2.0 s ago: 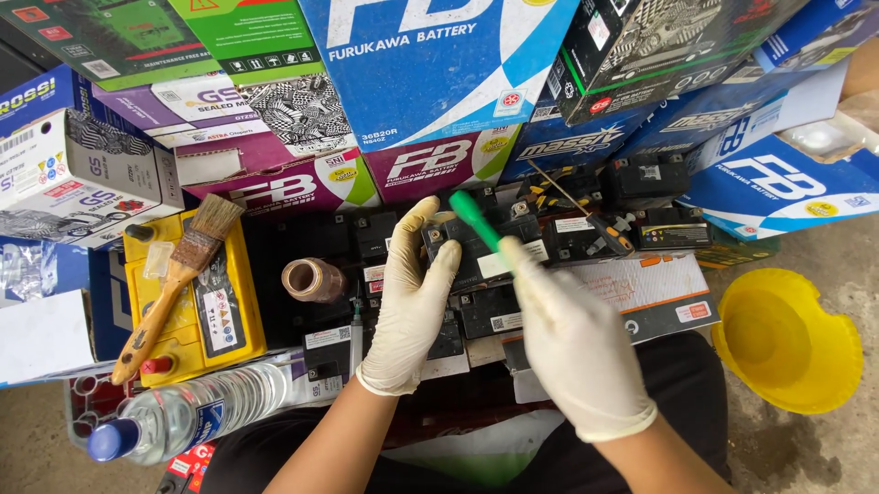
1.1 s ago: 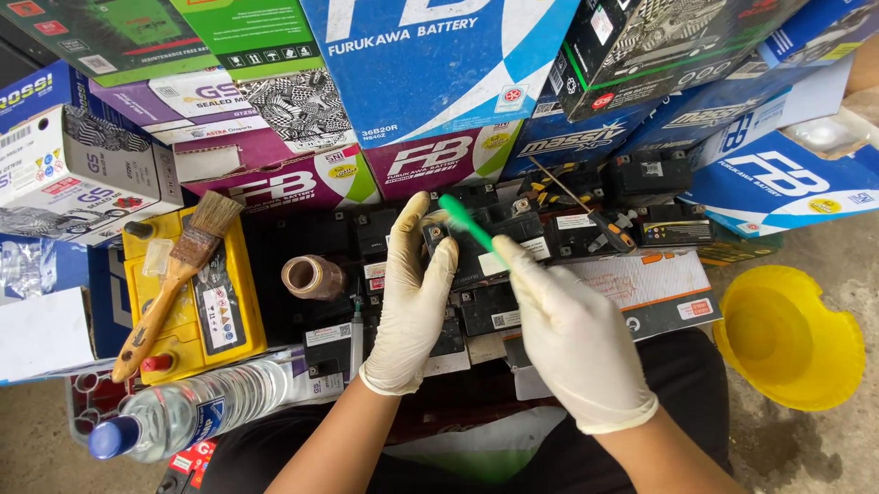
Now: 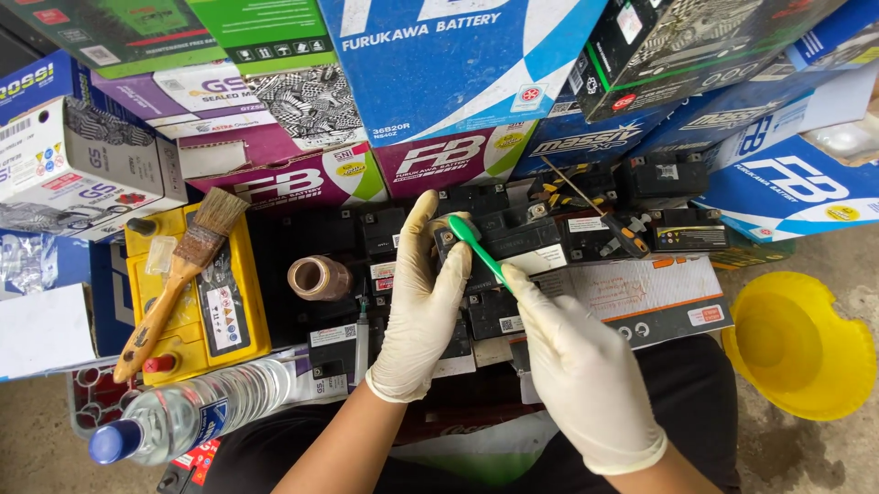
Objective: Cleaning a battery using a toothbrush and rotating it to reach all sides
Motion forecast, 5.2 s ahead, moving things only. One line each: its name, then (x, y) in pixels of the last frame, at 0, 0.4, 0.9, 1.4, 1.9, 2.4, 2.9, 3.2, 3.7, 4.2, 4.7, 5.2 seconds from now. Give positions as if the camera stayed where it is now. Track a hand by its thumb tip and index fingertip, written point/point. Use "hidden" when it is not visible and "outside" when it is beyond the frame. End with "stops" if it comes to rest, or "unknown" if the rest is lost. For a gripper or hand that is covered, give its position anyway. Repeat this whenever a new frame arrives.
green toothbrush: (490, 263) (505, 257) (553, 251) (532, 283) (558, 297) (551, 291) (540, 271) (541, 276) (566, 260) (576, 175) (588, 173) (588, 171)
left hand: (462, 248)/(434, 195) (461, 248)/(434, 197) (454, 248)/(434, 195) (456, 246)/(452, 204) (459, 245)/(466, 213) (467, 255)/(463, 212) (465, 258)/(464, 211) (463, 258)/(464, 214) (450, 258)/(457, 205) (455, 249)/(457, 212) stops
right hand: (531, 316)/(509, 271) (544, 313)/(528, 264) (586, 309)/(577, 261) (565, 343)/(554, 294) (604, 356)/(582, 306) (598, 355)/(575, 299) (579, 329)/(563, 281) (583, 335)/(562, 287) (592, 321)/(590, 272) (547, 218)/(541, 189) (545, 218)/(535, 193) (539, 213)/(532, 185)

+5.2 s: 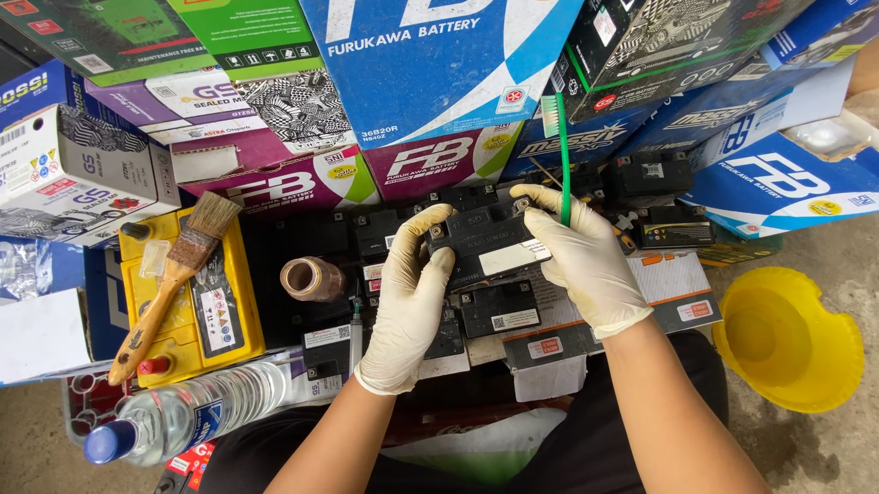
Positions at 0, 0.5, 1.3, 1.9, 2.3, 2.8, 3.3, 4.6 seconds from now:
green toothbrush: (566, 167) (568, 168) (552, 174) (555, 180) (579, 200) (560, 214) (555, 249) (545, 244)
small black battery with ribbed side and white label: (489, 243) (490, 244) (490, 244) (494, 245) (489, 239) (486, 247) (479, 252) (455, 265)
left hand: (450, 251)/(446, 210) (435, 251)/(442, 204) (442, 253)/(442, 206) (493, 286)/(438, 223) (476, 273)/(459, 219) (527, 308)/(464, 220) (499, 325)/(452, 210) (474, 303)/(430, 227)
right hand: (520, 209)/(513, 182) (521, 210)/(516, 185) (517, 218)/(507, 188) (518, 217)/(507, 190) (524, 227)/(528, 206) (511, 232)/(519, 219) (523, 283)/(523, 250) (491, 270)/(486, 235)

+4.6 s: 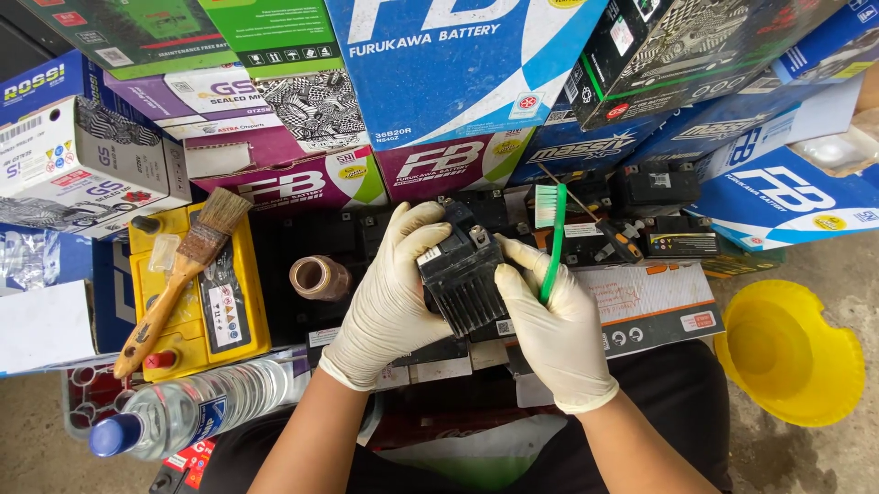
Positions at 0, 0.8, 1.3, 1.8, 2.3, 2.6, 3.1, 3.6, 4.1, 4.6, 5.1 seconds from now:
green toothbrush: (556, 250) (482, 289) (482, 290) (515, 269) (454, 296) (459, 291) (460, 313) (467, 314) (465, 301) (489, 318) (512, 342)
left hand: (484, 306)/(443, 229) (479, 293)/(444, 218) (479, 299)/(441, 216) (483, 295)/(442, 213) (483, 302)/(443, 214) (486, 302)/(445, 214) (489, 311)/(444, 218) (490, 315)/(442, 216) (482, 298)/(442, 215) (484, 304)/(440, 208) (484, 302)/(438, 206)
right hand: (501, 274)/(498, 239) (503, 343)/(504, 296) (505, 337)/(506, 297) (531, 318)/(534, 279) (483, 336)/(471, 298) (487, 342)/(479, 295) (492, 356)/(479, 314) (490, 360)/(489, 318) (491, 346)/(487, 304) (520, 359)/(514, 320) (530, 384)/(538, 346)

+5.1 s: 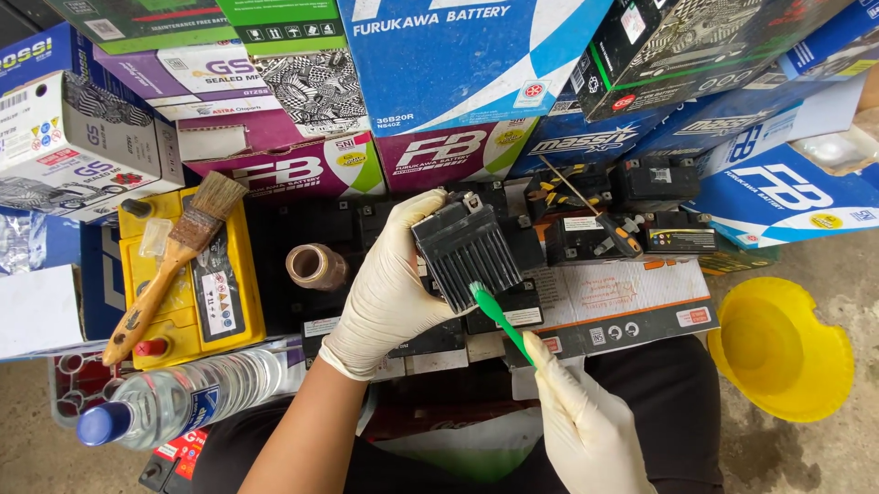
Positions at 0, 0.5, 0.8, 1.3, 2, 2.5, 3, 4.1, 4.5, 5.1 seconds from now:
green toothbrush: (514, 335) (502, 280) (526, 308) (531, 302) (523, 285) (516, 267) (515, 278) (484, 297) (484, 298) (518, 264)
small black battery with ribbed side and white label: (466, 251) (465, 254) (467, 255) (465, 254) (472, 261) stops
left hand: (487, 294)/(442, 195) (487, 296)/(441, 198) (488, 289)/(443, 202) (487, 295)/(441, 201) (490, 297)/(454, 213) (494, 299)/(456, 220) (494, 299)/(454, 218) stops
right hand: (532, 377)/(541, 339) (525, 333)/(529, 289) (542, 357)/(553, 316) (548, 359)/(558, 317) (538, 344)/(551, 301) (535, 320)/(536, 276) (533, 331)/(539, 287) (508, 343)/(512, 301) (507, 344)/(511, 302) (534, 320)/(541, 278)

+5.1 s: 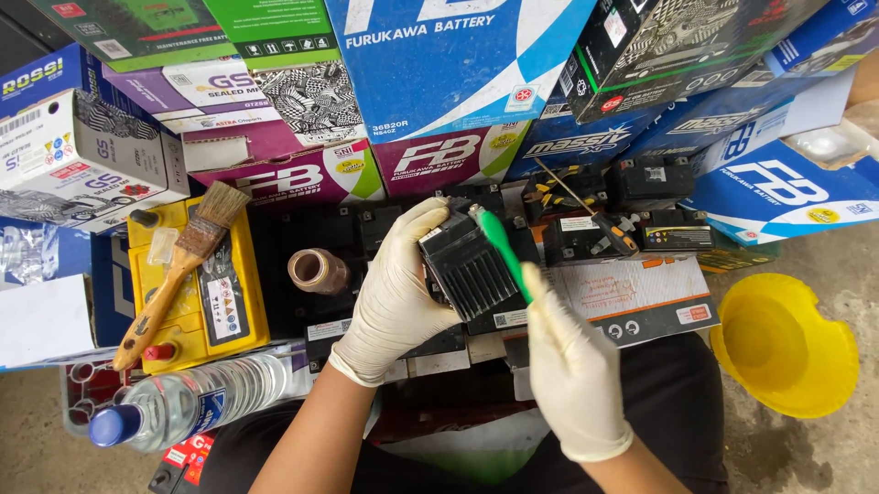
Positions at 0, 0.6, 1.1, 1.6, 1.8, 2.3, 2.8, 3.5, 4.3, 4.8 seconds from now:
green toothbrush: (512, 262) (460, 305) (493, 296) (484, 306) (489, 307) (491, 330) (470, 314) (486, 341) (491, 327) (489, 279)
right hand: (530, 317)/(535, 275) (484, 342)/(486, 304) (514, 341)/(520, 300) (507, 350)/(501, 312) (516, 349)/(509, 312) (509, 367)/(507, 337) (495, 354)/(490, 322) (509, 375)/(505, 347) (513, 365)/(508, 334) (516, 322)/(510, 292)

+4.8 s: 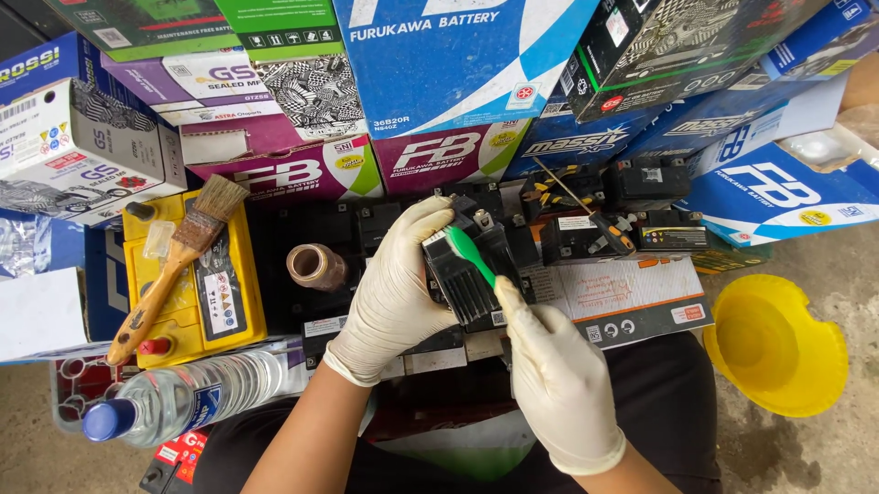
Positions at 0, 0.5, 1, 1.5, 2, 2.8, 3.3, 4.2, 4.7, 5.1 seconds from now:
green toothbrush: (489, 276) (505, 257) (528, 313) (511, 281) (514, 270) (507, 268) (520, 290) (506, 295) (496, 276) (501, 312)
right hand: (515, 319)/(511, 289) (529, 306)/(529, 274) (539, 353)/(546, 322) (530, 323)/(528, 293) (532, 313)/(538, 287) (520, 309)/(524, 280) (532, 327)/(536, 302) (516, 334)/(521, 302) (509, 322)/(518, 289) (532, 343)/(523, 317)

